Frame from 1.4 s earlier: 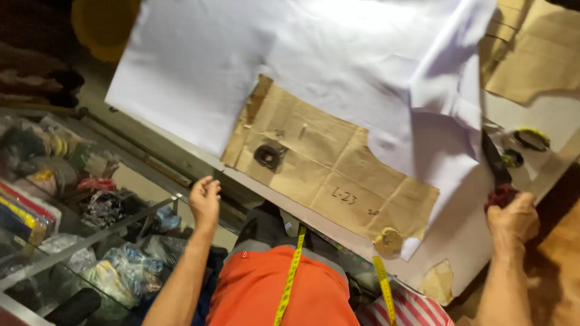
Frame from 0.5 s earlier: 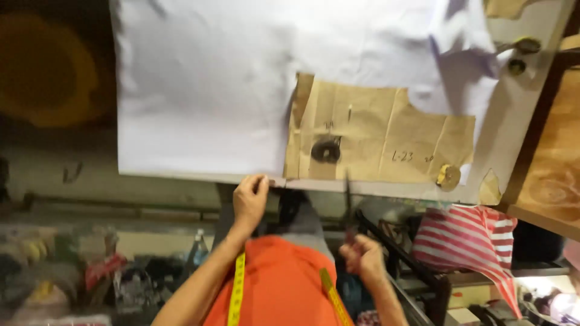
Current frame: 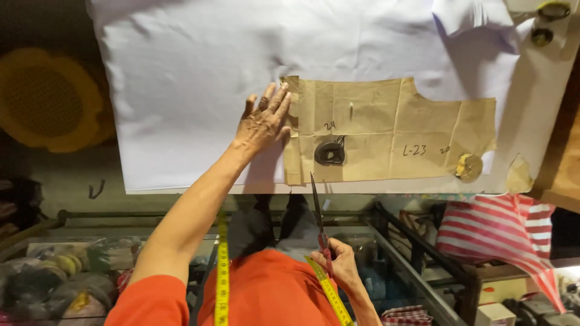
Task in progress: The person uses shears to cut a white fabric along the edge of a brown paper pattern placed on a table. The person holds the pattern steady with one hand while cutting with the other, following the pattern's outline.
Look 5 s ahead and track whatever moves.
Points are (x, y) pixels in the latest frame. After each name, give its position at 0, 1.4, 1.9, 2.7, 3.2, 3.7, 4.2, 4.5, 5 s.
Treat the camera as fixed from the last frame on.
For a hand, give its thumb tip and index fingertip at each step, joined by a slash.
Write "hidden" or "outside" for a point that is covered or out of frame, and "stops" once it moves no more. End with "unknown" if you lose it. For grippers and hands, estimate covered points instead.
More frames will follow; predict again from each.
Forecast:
red-handled tailor's shears: (321, 226) (300, 218) (303, 216) (305, 215) (304, 215) (304, 214) (303, 213) (301, 214) (298, 220)
left hand: (288, 130)/(289, 94) (288, 81)/(293, 80) (291, 75)/(286, 78) (301, 87)/(293, 84) (287, 84)/(288, 85) (292, 80)/(286, 83) (285, 84)/(294, 87) (299, 141)/(291, 91) (299, 143)/(292, 90)
right hand: (311, 252)/(330, 258) (292, 245)/(312, 249) (296, 241)/(316, 245) (296, 240)/(317, 244) (296, 241)/(316, 244) (296, 240)/(317, 243) (295, 240)/(316, 244) (292, 240)/(311, 245) (289, 244)/(307, 249)

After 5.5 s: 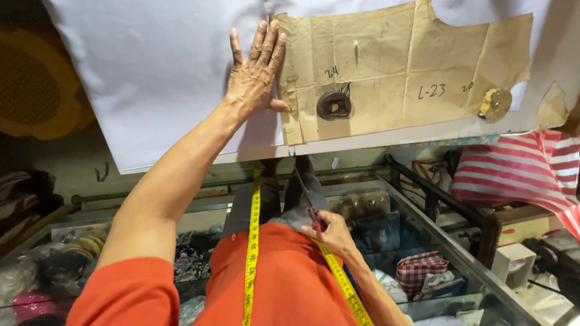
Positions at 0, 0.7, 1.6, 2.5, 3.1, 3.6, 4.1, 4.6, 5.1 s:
red-handled tailor's shears: (309, 202) (309, 190) (308, 202) (298, 188) stops
left hand: (287, 111)/(284, 35) (279, 98)/(299, 95) (273, 142)/(294, 125) (268, 140)/(291, 125) (268, 143)/(291, 125) (280, 127)/(297, 129) (264, 158)/(297, 130) (262, 148)/(295, 128) unknown
right hand: (302, 228)/(324, 229) (304, 217)/(315, 207) (295, 227)/(305, 229) (299, 220)/(305, 218) (300, 221)/(305, 216) (302, 215)/(305, 212) (303, 223)/(309, 219) stops

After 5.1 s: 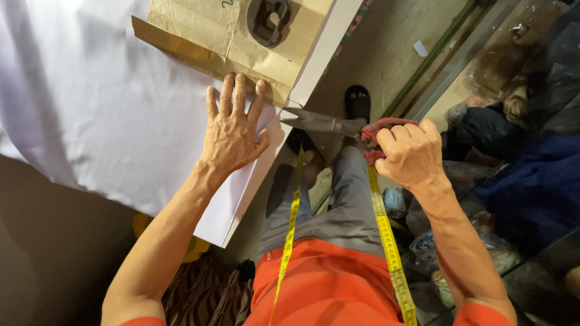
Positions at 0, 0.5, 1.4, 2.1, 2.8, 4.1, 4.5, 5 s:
red-handled tailor's shears: (346, 127) (344, 122) (345, 103) (335, 117) (322, 124) (307, 116) (302, 114) (309, 126)
right hand: (392, 156)/(391, 148) (387, 147)/(386, 139) (386, 100)/(393, 108) (372, 130)/(373, 134) (355, 151)/(353, 146) (338, 150)/(337, 146) (330, 146)/(328, 141) (347, 157)/(345, 148)

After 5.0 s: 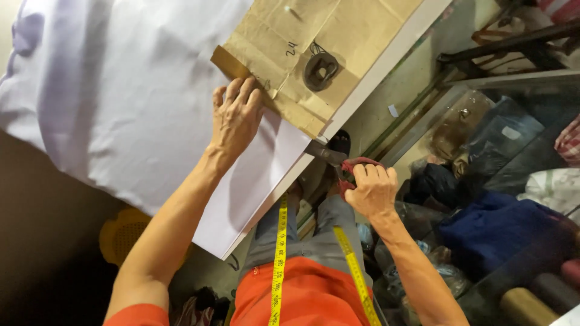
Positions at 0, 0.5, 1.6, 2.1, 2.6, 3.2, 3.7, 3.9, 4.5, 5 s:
red-handled tailor's shears: (333, 158) (329, 150) (321, 146) (319, 147) (320, 146) (317, 146) (314, 149) (315, 151) (357, 189) (349, 170)
left hand: (260, 110)/(257, 97) (259, 102)/(257, 96) (260, 95)/(255, 90) (249, 87)/(254, 89) (246, 83)/(248, 86) (239, 75)/(241, 82) (235, 71)/(240, 80) (237, 70)/(242, 81) (293, 118)/(253, 79) (289, 118)/(253, 77)
right hand: (360, 187)/(361, 179) (346, 180)/(351, 171) (335, 168)/(338, 163) (333, 168)/(336, 162) (336, 169)/(338, 164) (322, 162)/(329, 159) (327, 162)/(329, 161) (328, 161)/(329, 161) (360, 219)/(381, 216) (356, 197)/(380, 189)

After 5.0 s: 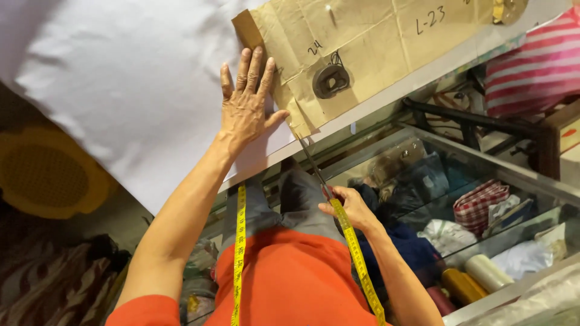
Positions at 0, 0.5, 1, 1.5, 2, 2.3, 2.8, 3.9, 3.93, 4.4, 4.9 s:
red-handled tailor's shears: (321, 179) (318, 178) (321, 177) (318, 173) (314, 168) (313, 165) (310, 162) (302, 149) (302, 149) (298, 144) (299, 144)
left hand: (289, 114)/(272, 59) (290, 110)/(271, 58) (288, 108)/(271, 58) (287, 107)/(271, 58) (287, 106)/(271, 57) (283, 99)/(271, 58) (275, 89)/(271, 57) (256, 77)/(263, 58) (257, 77)/(263, 58) (261, 79)/(265, 56) (251, 77)/(261, 57)
right hand: (318, 205)/(340, 204) (317, 203)/(338, 201) (321, 205)/(334, 205) (317, 197)/(333, 198) (313, 195)/(336, 196) (313, 194)/(336, 195) (308, 190)/(333, 190) (300, 180)/(317, 184) (301, 181)/(318, 185) (295, 175)/(313, 180) (297, 175)/(315, 178)

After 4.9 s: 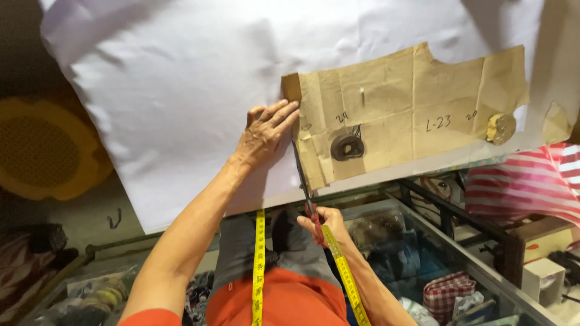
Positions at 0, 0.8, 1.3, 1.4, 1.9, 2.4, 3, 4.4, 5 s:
red-handled tailor's shears: (306, 193) (306, 188) (300, 173) (300, 171) (297, 161) (296, 156) (299, 155) (288, 120) (311, 162)
left hand: (285, 125)/(300, 112) (284, 109)/(293, 96) (276, 104)/(293, 93) (277, 103)/(291, 94) (277, 102)/(289, 81) (271, 96)/(286, 79) (258, 101)/(249, 72) (257, 99)/(247, 70) (259, 110)/(266, 97)
right hand: (297, 221)/(312, 229) (300, 218)/(314, 226) (290, 200)/(305, 210) (291, 201)/(305, 211) (286, 191)/(303, 199) (286, 185)/(301, 195) (290, 186)/(302, 192) (277, 149)/(293, 160) (307, 192)/(323, 200)

